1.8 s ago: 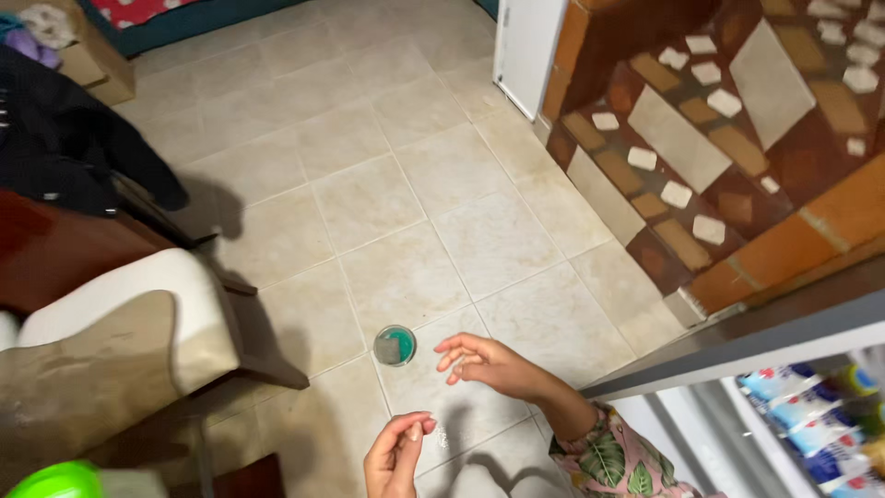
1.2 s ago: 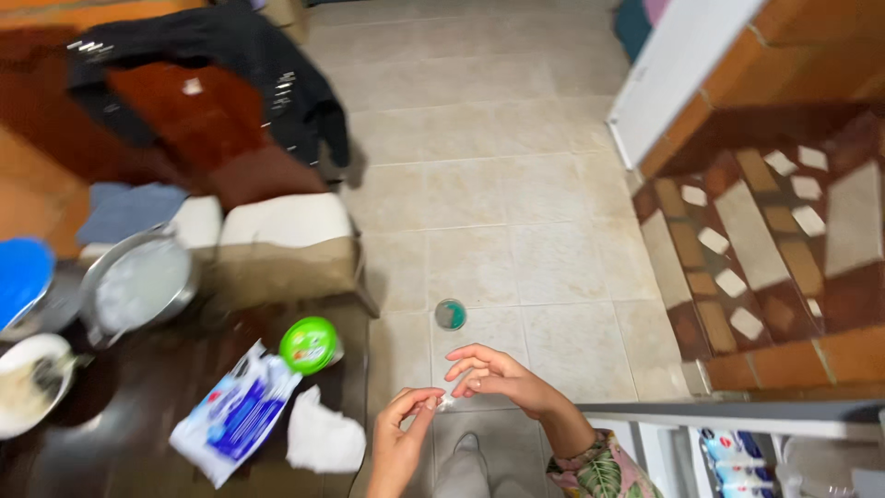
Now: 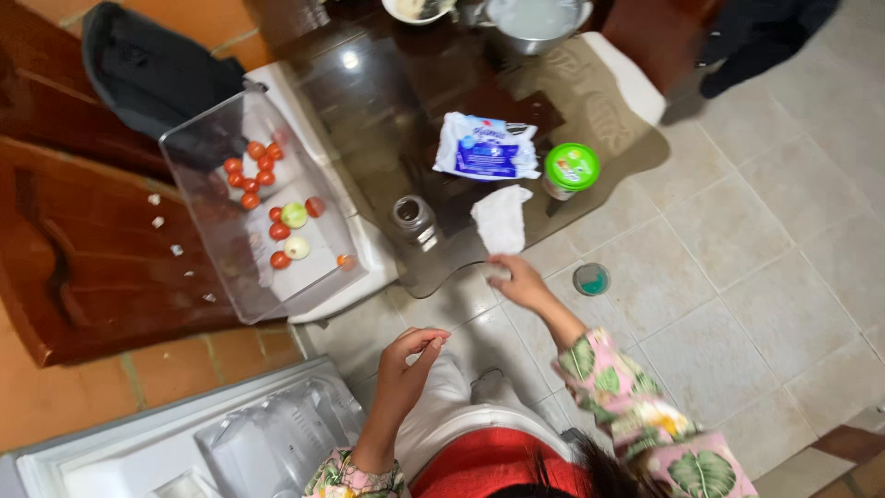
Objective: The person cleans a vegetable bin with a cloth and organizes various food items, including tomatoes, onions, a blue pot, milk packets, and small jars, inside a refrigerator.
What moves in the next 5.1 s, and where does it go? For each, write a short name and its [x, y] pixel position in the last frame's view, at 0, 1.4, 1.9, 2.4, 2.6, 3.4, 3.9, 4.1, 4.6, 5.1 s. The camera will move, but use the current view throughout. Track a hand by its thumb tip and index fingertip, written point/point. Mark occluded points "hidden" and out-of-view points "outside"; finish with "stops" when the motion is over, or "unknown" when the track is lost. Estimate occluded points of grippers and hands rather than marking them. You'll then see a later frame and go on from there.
clear plastic vegetable bin with tomatoes and onions: [265, 208] [265, 208] [265, 208] [265, 208] [265, 208] [261, 198] [280, 215] [280, 212] [258, 203] [257, 178]
white cleaning cloth: [501, 219] [476, 229] [468, 219] [482, 192] [470, 191] [306, 176] [331, 189] [329, 183] [305, 158] [337, 144]
small open glass jar: [415, 221] [407, 196] [439, 85] [462, 79] stops
left hand: [438, 341]/[450, 337] [420, 212]/[396, 176] [454, 93]/[425, 59] [475, 83]/[448, 50] [462, 75]/[427, 41] [232, 247]/[210, 246] [222, 260]/[208, 258] [220, 252]/[209, 254] [193, 248]/[181, 253] [181, 235]/[166, 245]
right hand: [489, 280]/[487, 259] [475, 207]/[471, 193] [469, 194]/[463, 182] [472, 165]/[470, 155] [461, 169]/[459, 156] [306, 176]/[290, 157] [304, 209]/[324, 183] [306, 202]/[322, 176] [275, 178]/[298, 148] [306, 167]/[318, 124]

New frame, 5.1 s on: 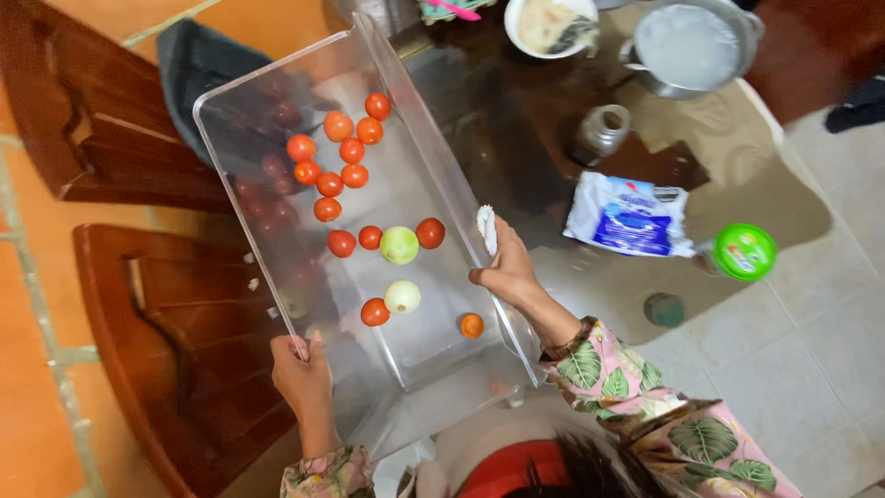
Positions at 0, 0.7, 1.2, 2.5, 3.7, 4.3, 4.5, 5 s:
clear plastic vegetable bin with tomatoes and onions: [366, 242] [508, 267] [526, 277] [541, 253] [526, 255] [512, 266] [523, 265] [537, 265]
white cleaning cloth: [487, 228] [652, 271] [695, 287] [583, 83] [639, 182] [729, 370] [706, 362] [597, 254]
left hand: [314, 337]/[300, 350] [451, 360]/[440, 371] [588, 275]/[567, 252] [670, 236]/[655, 221] [649, 255]/[628, 234] [630, 249]/[621, 255] [642, 252]/[635, 256] [645, 252]/[644, 260]
right hand: [474, 276]/[481, 217] [638, 313]/[646, 253] [694, 322]/[687, 285] [576, 119]/[572, 93] [639, 220]/[623, 192] [742, 411]/[720, 367] [728, 399]/[697, 357] [604, 266]/[600, 240]

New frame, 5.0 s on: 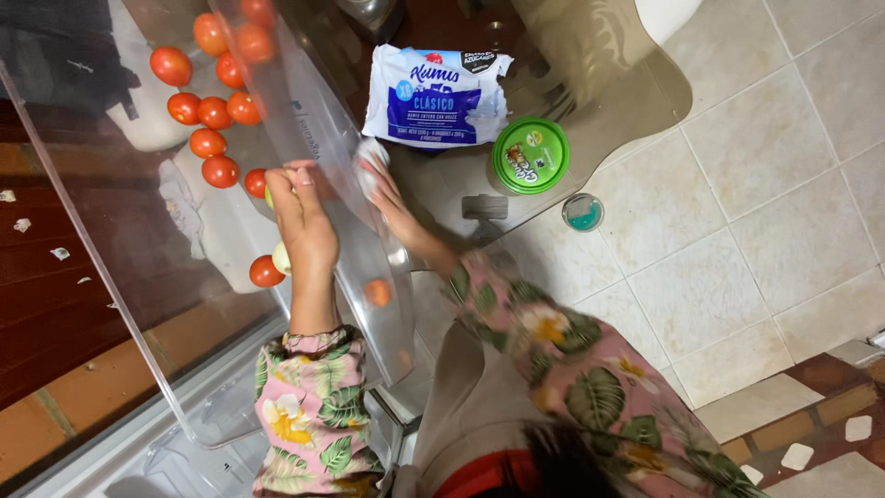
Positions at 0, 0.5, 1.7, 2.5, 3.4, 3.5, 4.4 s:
clear plastic vegetable bin with tomatoes and onions: [228, 194] [227, 189] [173, 152] [143, 177] [191, 266] [191, 269] [201, 227]
white cleaning cloth: [371, 166] [391, 227] outside [139, 6] [270, 271] [301, 325] [487, 230]
left hand: [299, 175]/[305, 185] [297, 167]/[305, 182] [291, 178]/[302, 192] [244, 181]/[256, 180] [246, 404]/[236, 391] [247, 405]/[236, 389] [291, 362]/[271, 373]
right hand: [377, 181]/[379, 147] [394, 265]/[386, 233] [215, 33]/[182, 7] [241, 104]/[195, 87] [327, 296]/[295, 284] [347, 339]/[312, 328] [495, 247]/[496, 246]

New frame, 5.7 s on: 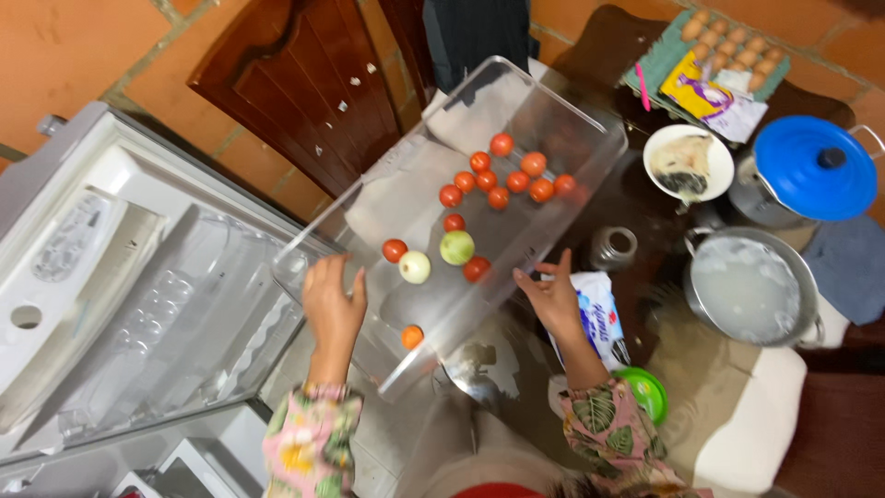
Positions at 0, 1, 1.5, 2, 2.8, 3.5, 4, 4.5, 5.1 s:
clear plastic vegetable bin with tomatoes and onions: [454, 224] [414, 273] [305, 374] [258, 456] [264, 477] [300, 468] [311, 454] [311, 438] [304, 444]
left hand: [361, 273]/[351, 260] [312, 254]/[300, 249] [190, 449]/[171, 460] outside outside outside outside outside outside
right hand: [517, 273]/[569, 254] [478, 286]/[495, 279] [354, 377]/[384, 353] [277, 453]/[315, 420] [271, 461]/[302, 431] [303, 448]/[319, 418] [313, 437]/[323, 412] [317, 419]/[324, 401] [307, 423]/[322, 403]

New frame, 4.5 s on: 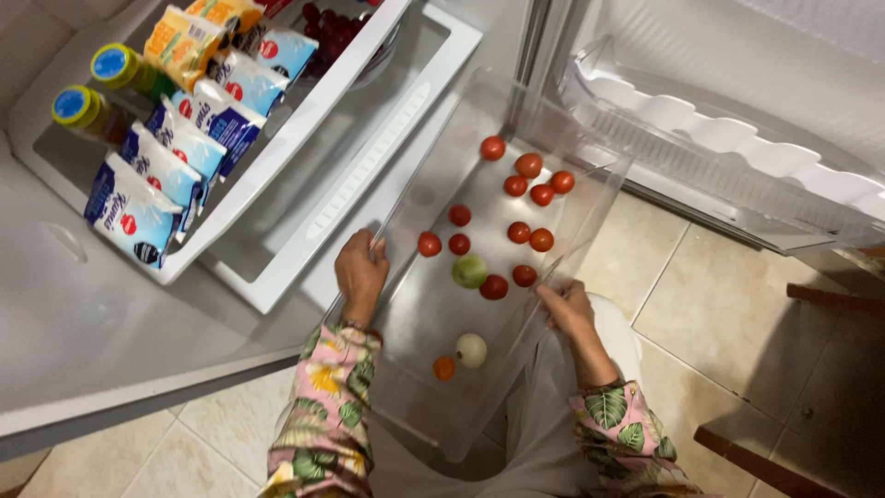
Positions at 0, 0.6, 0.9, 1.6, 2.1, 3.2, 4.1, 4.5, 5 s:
clear plastic vegetable bin with tomatoes and onions: [481, 263] [468, 247] [461, 238] [399, 222] [367, 198] [392, 184] stops
left hand: [382, 242]/[373, 249] [382, 221]/[372, 223] [371, 266]/[359, 248] [398, 386]/[370, 387] [352, 356]/[328, 320] [362, 323]/[333, 293] [704, 327]/[699, 239] unknown
right hand: [537, 288]/[559, 288] [522, 266]/[547, 278] [518, 256]/[546, 267] [457, 229]/[500, 210] [397, 196]/[448, 178] [417, 256]/[421, 233] [800, 285]/[776, 232] unknown

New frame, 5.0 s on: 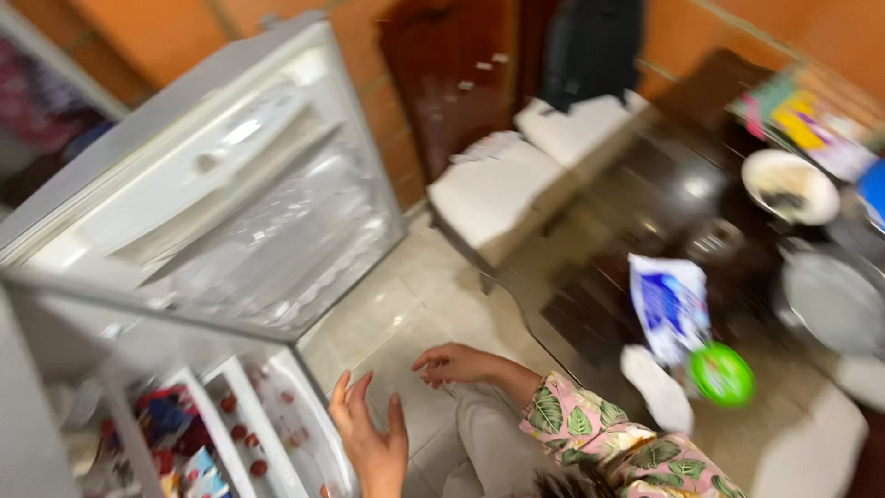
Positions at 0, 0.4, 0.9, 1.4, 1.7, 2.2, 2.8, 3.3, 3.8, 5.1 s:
metal pot with blue lid: [871, 201] [871, 201] [871, 201] [871, 201] [871, 201] outside outside [835, 196] [601, 274] [324, 367]
left hand: [393, 398]/[371, 377] [501, 435]/[482, 404] [688, 376]/[680, 346] [797, 321]/[792, 307] [809, 326]/[802, 316] unknown
right hand: [421, 376]/[413, 372] [536, 424]/[523, 412] [696, 385]/[679, 370] [822, 350]/[794, 341] outside/[868, 253] [884, 218]/[856, 220] outside outside [709, 335]/[677, 333] [376, 353]/[369, 355]

